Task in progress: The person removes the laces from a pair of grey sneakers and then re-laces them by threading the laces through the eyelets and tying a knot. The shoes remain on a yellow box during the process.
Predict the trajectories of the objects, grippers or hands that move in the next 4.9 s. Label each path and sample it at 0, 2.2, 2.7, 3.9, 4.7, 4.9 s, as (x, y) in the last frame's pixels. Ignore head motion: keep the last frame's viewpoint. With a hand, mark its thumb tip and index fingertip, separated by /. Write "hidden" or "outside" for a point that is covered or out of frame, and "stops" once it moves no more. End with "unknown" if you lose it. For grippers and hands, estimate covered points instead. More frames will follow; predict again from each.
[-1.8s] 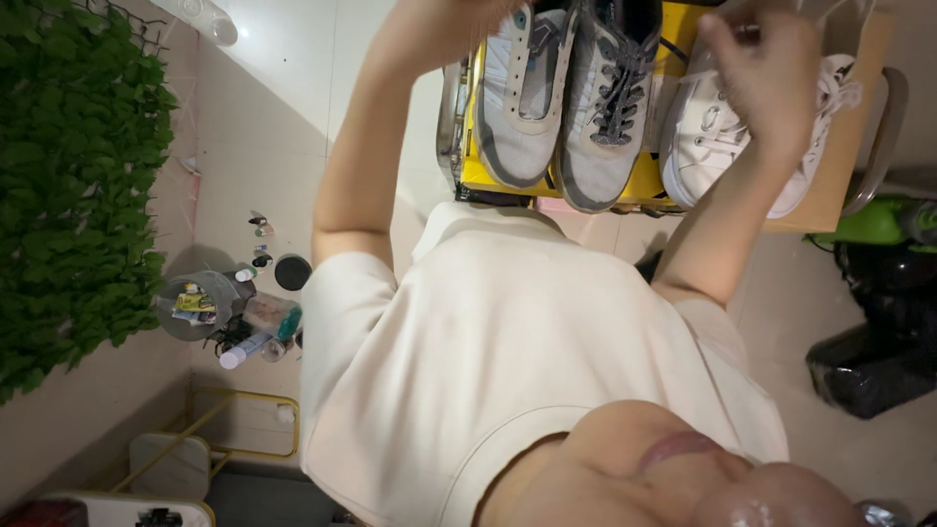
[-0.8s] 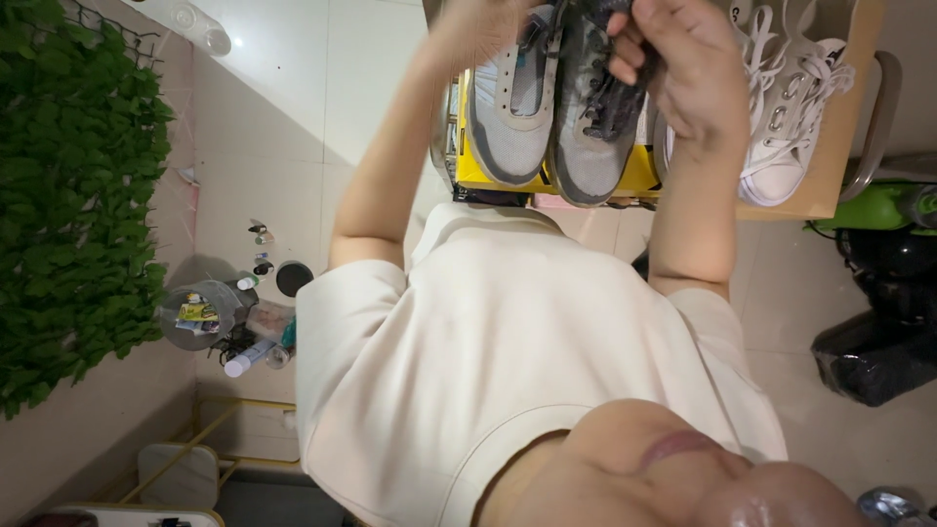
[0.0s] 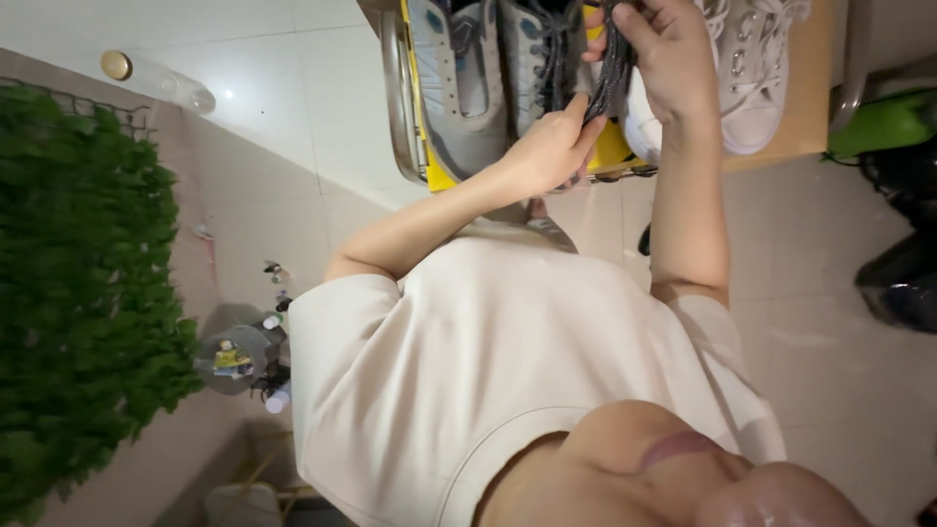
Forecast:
dark grey shoelace: (612, 62) (574, 128) stops
dark grey shoelace: (550, 59) (550, 59) (566, 88) (564, 104) stops
left hand: (599, 123)/(588, 121) (504, 30)/(500, 16) (555, 46)/(561, 31) (554, 78)/(563, 50) stops
right hand: (623, 6)/(606, 5) (627, 20)/(633, 10) (605, 57)/(604, 45) (604, 83)/(608, 75) (675, 152)/(685, 143) (612, 183)/(606, 149)

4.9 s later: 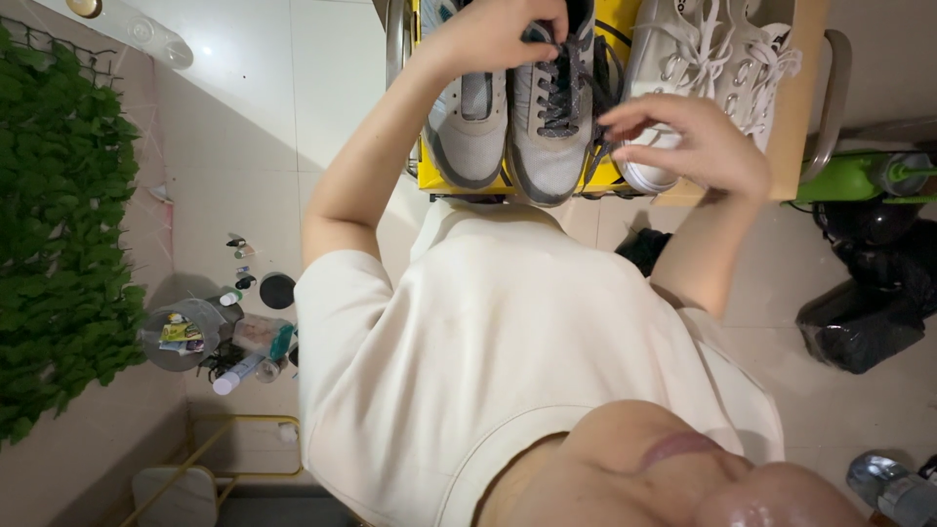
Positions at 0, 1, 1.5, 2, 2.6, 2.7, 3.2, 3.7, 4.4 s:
right hand: (627, 161)/(615, 127) (608, 38)/(606, 19) (697, 4)/outside (667, 16)/outside (569, 43)/(567, 28) (563, 50)/(565, 34) (557, 53)/(563, 44) (600, 33)/(603, 31) (569, 38)/(574, 29)

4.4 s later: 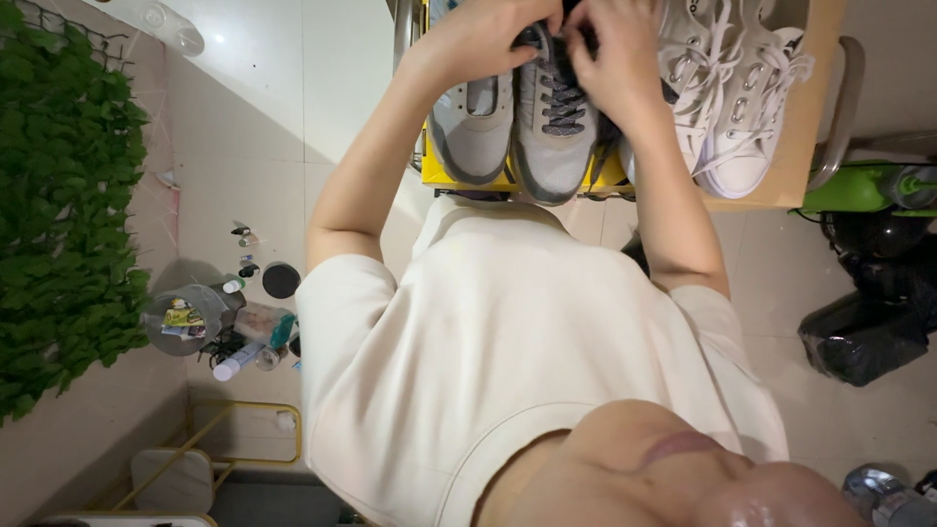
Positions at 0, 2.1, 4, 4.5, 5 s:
left hand: (535, 55)/(546, 29) (528, 35)/(542, 23) (562, 58)/(562, 49) (567, 61)/(562, 51) (571, 47)/(570, 42)
right hand: (579, 38)/(584, 29) (590, 35)/(598, 8) unknown

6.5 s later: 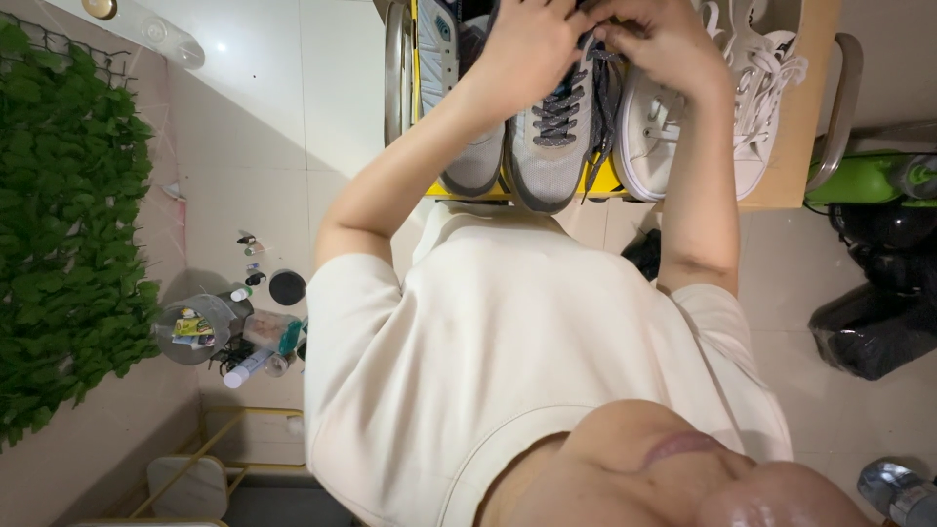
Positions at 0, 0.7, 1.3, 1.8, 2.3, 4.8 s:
left hand: (582, 54)/(580, 27) (537, 65)/(536, 58) (564, 63)/(574, 18) (554, 62)/(553, 47) (546, 46)/(541, 5) unknown
right hand: (604, 36)/(593, 22) (602, 36)/(594, 25) (606, 33)/(596, 24) (605, 41)/(595, 29) (605, 37)/(596, 25) (615, 33)/(622, 35)

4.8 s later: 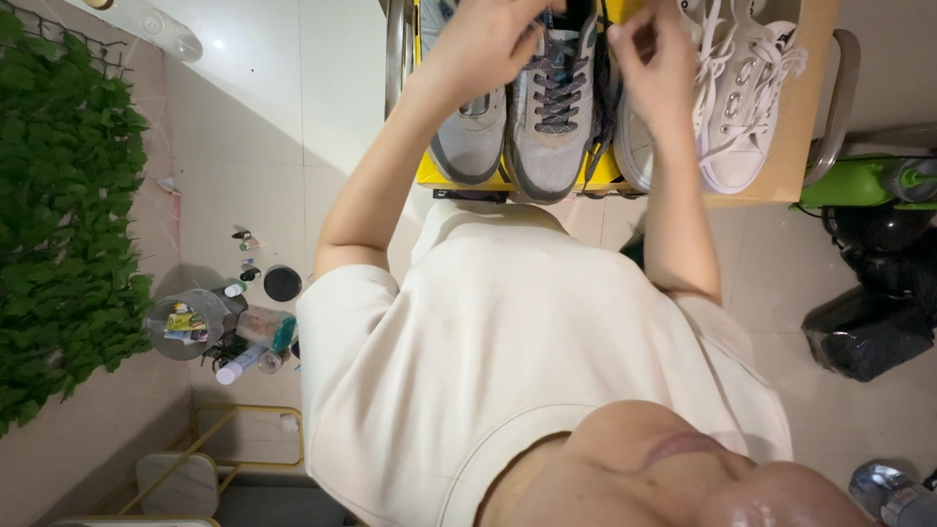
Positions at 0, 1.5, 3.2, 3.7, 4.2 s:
right hand: (612, 30)/(619, 33) (598, 76)/(605, 85) (589, 73)/(600, 63) (613, 81)/(620, 74) (781, 50)/(772, 44)

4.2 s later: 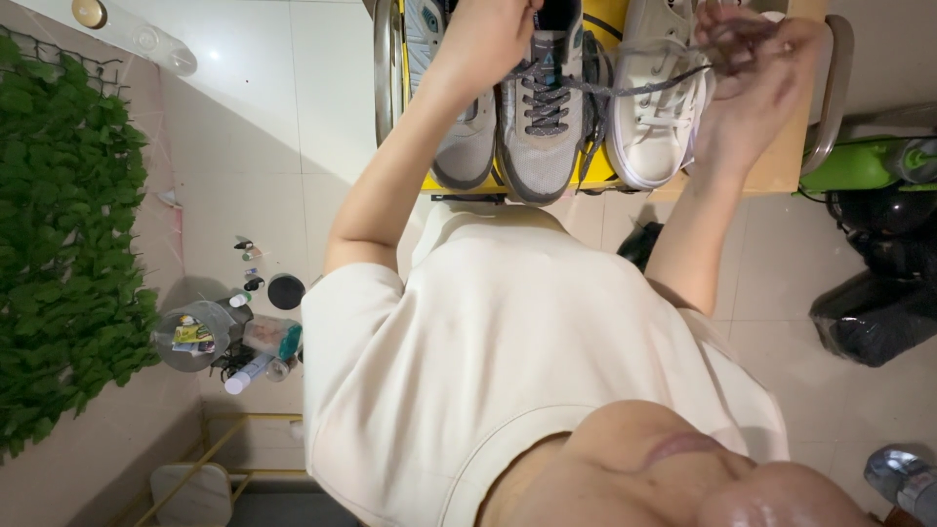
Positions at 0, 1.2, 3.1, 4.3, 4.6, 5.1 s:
dark grey shoelace: (556, 88) (531, 81) (541, 81) (538, 87) (547, 88) (548, 87)
left hand: (528, 10)/(533, 2) (520, 48)/(530, 29) (529, 38)/(534, 26) (528, 48)/(535, 30) stops
right hand: (774, 40)/(764, 34) (532, 81)/(549, 72) (542, 80)/(546, 71) (531, 79)/(547, 76) (564, 98)/(575, 93) (595, 128)/(605, 126)

